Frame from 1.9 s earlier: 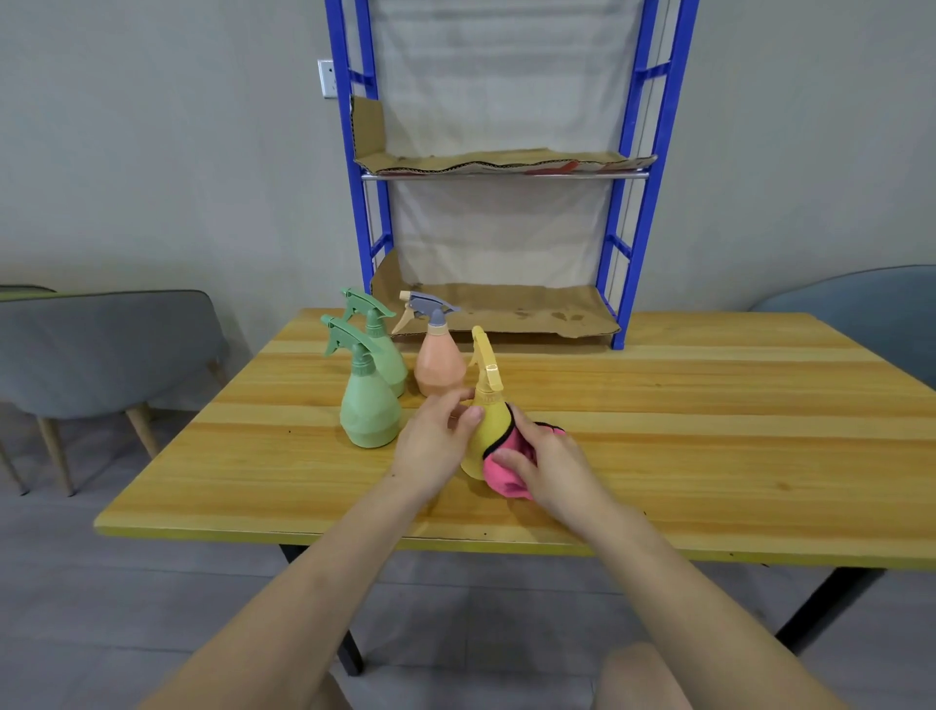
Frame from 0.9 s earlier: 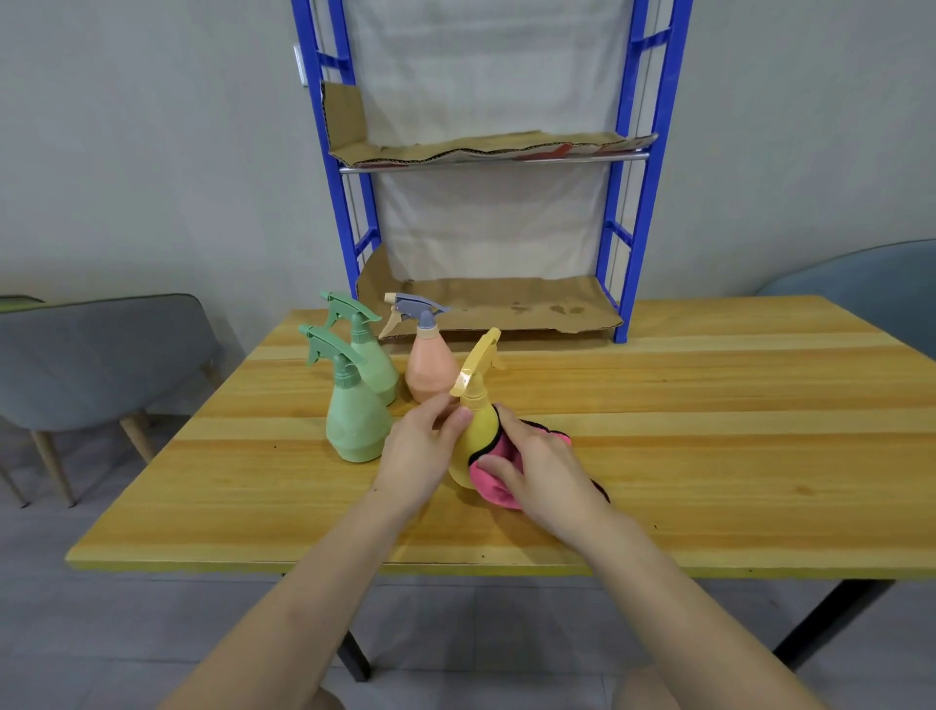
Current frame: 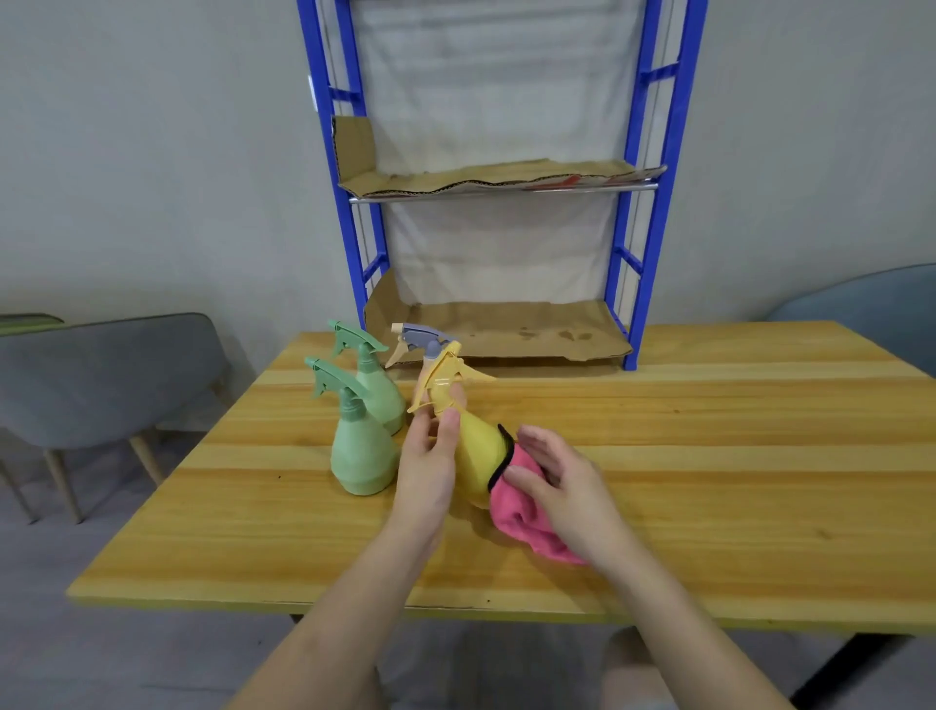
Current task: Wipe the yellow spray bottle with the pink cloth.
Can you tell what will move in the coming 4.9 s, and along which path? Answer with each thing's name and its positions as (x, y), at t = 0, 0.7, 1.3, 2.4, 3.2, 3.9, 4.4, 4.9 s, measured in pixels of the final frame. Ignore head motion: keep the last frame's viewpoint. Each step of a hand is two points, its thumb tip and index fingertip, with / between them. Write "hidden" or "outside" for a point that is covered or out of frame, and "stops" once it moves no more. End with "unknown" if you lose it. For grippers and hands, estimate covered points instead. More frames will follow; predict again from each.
yellow spray bottle: (471, 439) (489, 404) (501, 393) (524, 377) (537, 373) (523, 388) (524, 387) (529, 370)
pink cloth with black trim: (522, 504) (522, 480) (527, 487) (542, 490) (541, 494) (532, 506) (548, 502) (564, 502)
left hand: (454, 408)/(455, 402) (460, 372)/(450, 361) (468, 349)/(501, 357) (506, 339)/(525, 352) (513, 343)/(533, 348) (497, 352)/(524, 358) (501, 338)/(502, 337) (518, 328)/(525, 330)
right hand: (508, 470)/(514, 424) (518, 445)/(516, 396) (531, 431)/(530, 383) (554, 403)/(549, 372) (556, 420)/(577, 371) (539, 439)/(556, 387) (573, 406)/(570, 383) (583, 434)/(567, 417)

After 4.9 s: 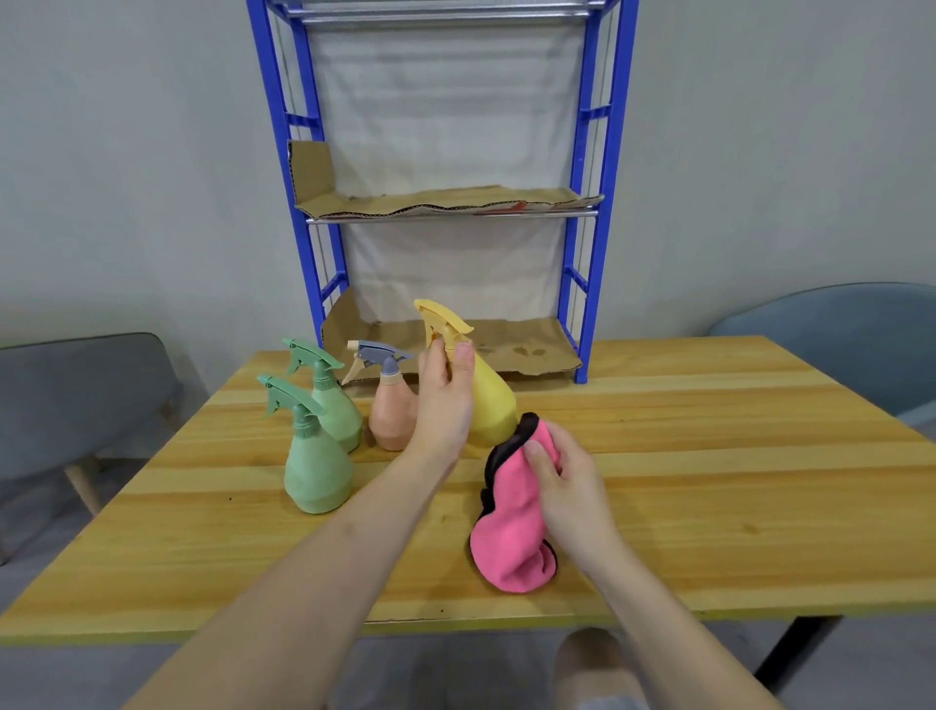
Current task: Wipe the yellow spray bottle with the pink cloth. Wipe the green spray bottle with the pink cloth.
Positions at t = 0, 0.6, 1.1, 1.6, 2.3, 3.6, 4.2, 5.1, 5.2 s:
yellow spray bottle: (481, 384) (565, 409) (605, 384) stops
pink cloth with black trim: (515, 509) (605, 494) (629, 483) (592, 469) (407, 482) (471, 460) (469, 479) stops
green spray bottle: (314, 455) (314, 455) (314, 455) (314, 455) (314, 455) (425, 469) stops
left hand: (469, 344)/(476, 345) (575, 381)/(570, 382) (619, 359)/(605, 355) (539, 401)/(536, 382) (259, 394)/(258, 381) (383, 398)/(379, 393) (379, 396)/(390, 388) stops
right hand: (531, 443)/(517, 427) (635, 416)/(639, 397) (659, 410)/(658, 396) (596, 394)/(593, 373) (399, 402)/(390, 376) (452, 371)/(445, 361) (409, 406)/(401, 397) (412, 406)/(405, 399) (418, 405)/(410, 396)

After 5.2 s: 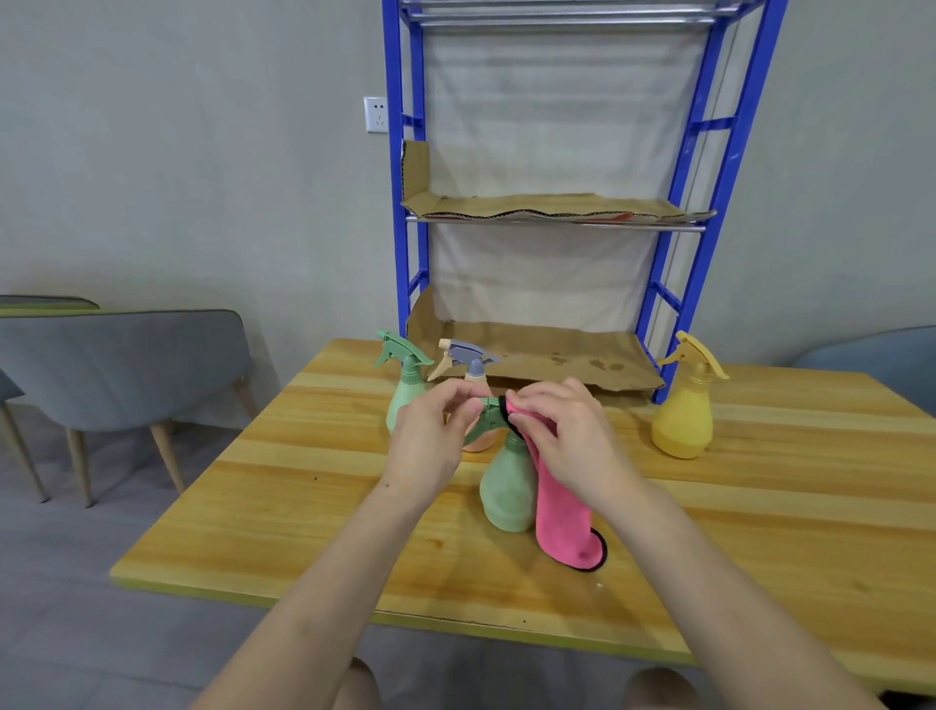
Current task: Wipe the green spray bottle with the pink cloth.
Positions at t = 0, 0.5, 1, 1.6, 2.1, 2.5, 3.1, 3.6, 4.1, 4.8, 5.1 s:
pink cloth with black trim: (560, 495) (570, 485) (546, 490) (545, 495) (538, 498) (537, 499) (542, 497) (540, 499) (540, 498) (552, 499) (551, 500)
right hand: (514, 411)/(505, 401) (554, 404)/(540, 396) (513, 420)/(496, 393) (516, 419)/(499, 405) (507, 427)/(502, 407) (506, 423)/(503, 405) (521, 418)/(503, 398) (506, 432)/(504, 409) (509, 432)/(505, 409) (530, 433)/(513, 403) (524, 434)/(515, 410)

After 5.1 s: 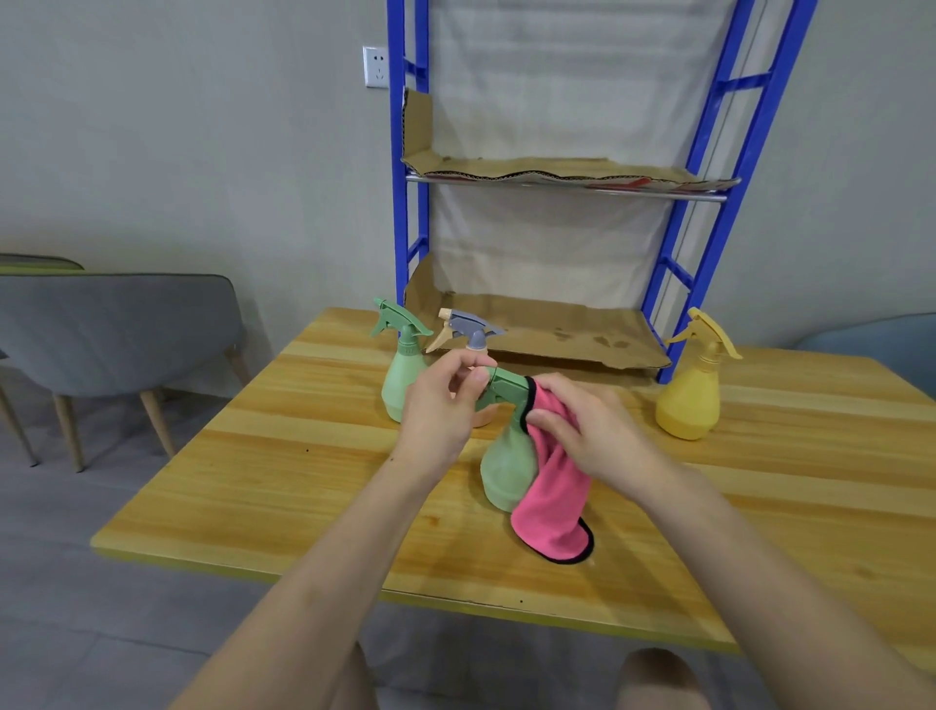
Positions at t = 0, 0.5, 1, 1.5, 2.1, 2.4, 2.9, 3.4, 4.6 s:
pink cloth with black trim: (554, 480) (551, 478) (547, 475) (577, 470) (578, 478) (581, 483) (586, 490) (563, 516) (561, 530)
green spray bottle: (512, 452) (509, 452) (507, 449) (516, 452) (520, 452) (532, 453) stops
left hand: (477, 371)/(491, 370) (477, 372)/(490, 369) (477, 371)/(491, 370) (478, 368)/(486, 356) (538, 369)/(500, 325) (547, 379)/(523, 333) (535, 385)/(547, 372) (531, 389)/(550, 378) (531, 395)/(553, 380)
right hand: (528, 411)/(520, 386) (524, 400)/(523, 402) (533, 392)/(523, 400) (593, 390)/(584, 391) (586, 400)/(585, 386) (587, 399)/(584, 394) (605, 401)/(604, 393) (559, 414)/(551, 396) (556, 419)/(553, 399)

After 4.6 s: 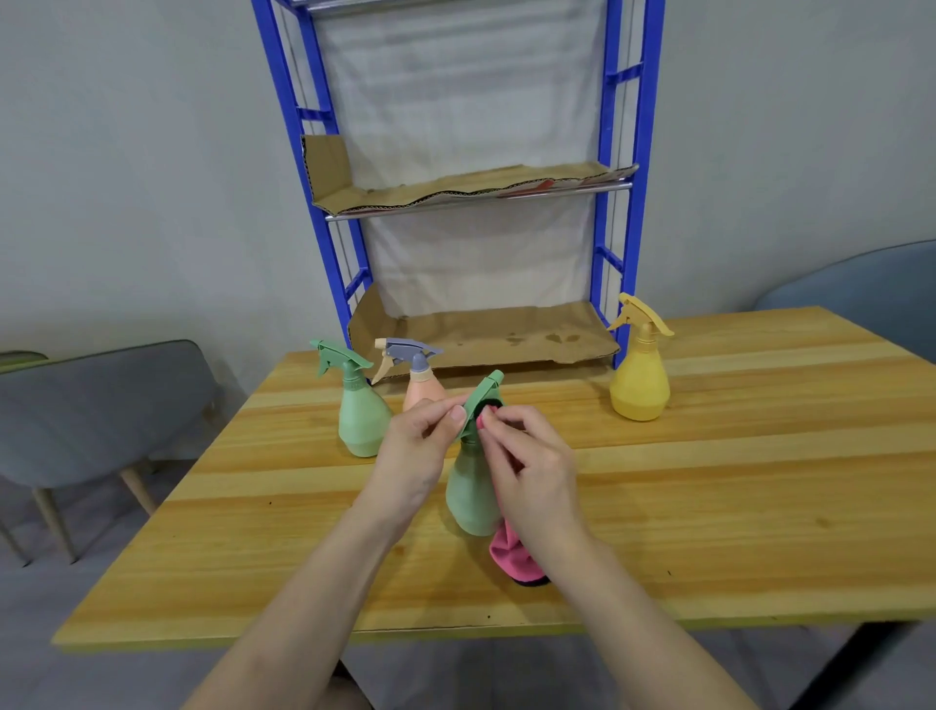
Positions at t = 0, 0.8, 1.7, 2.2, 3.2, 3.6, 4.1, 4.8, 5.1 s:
pink cloth with black trim: (510, 539) (511, 541) (509, 544) (510, 533) (520, 504) (528, 507) (522, 506) (521, 504) (531, 513)
right hand: (491, 429)/(485, 410) (494, 443)/(485, 430) (489, 461)/(483, 437) (497, 448)/(488, 427) (506, 412)/(503, 400) (522, 419)/(516, 426) (512, 411)/(508, 429) (517, 410)/(509, 429) (528, 433)/(520, 430)

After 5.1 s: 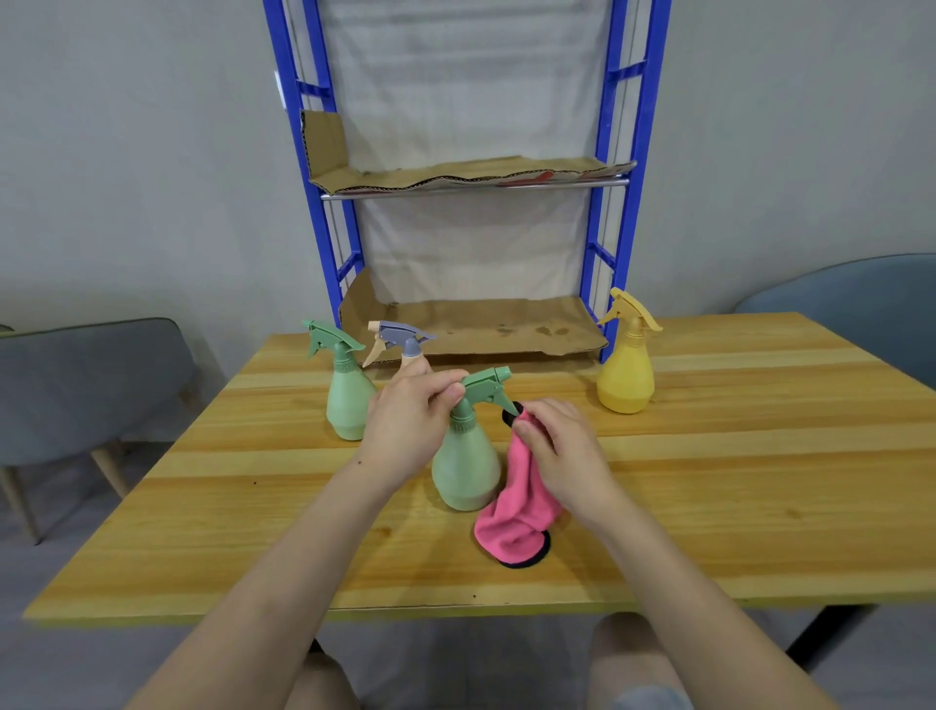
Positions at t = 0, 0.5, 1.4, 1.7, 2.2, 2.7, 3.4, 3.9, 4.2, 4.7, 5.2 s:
pink cloth with black trim: (519, 498) (512, 494) (489, 497) (486, 497) (494, 505) stops
left hand: (455, 383)/(467, 369) (462, 386)/(466, 380) (455, 415)/(462, 406) (466, 416)/(456, 422) (463, 414)/(455, 418) (461, 416)/(452, 412) (456, 421)/(451, 407) (457, 417)/(448, 407) (454, 415)/(446, 406) (454, 417)/(449, 405) (461, 418)/(457, 405)
right hand: (519, 420)/(511, 417) (514, 426)/(518, 408) (488, 470)/(485, 436) (472, 451)/(484, 415) (476, 463)/(483, 424) (498, 485)/(492, 443) (465, 450)/(476, 409) (467, 449)/(477, 410) (486, 475)/(486, 449) (482, 466)/(485, 435) (483, 465)/(479, 444)

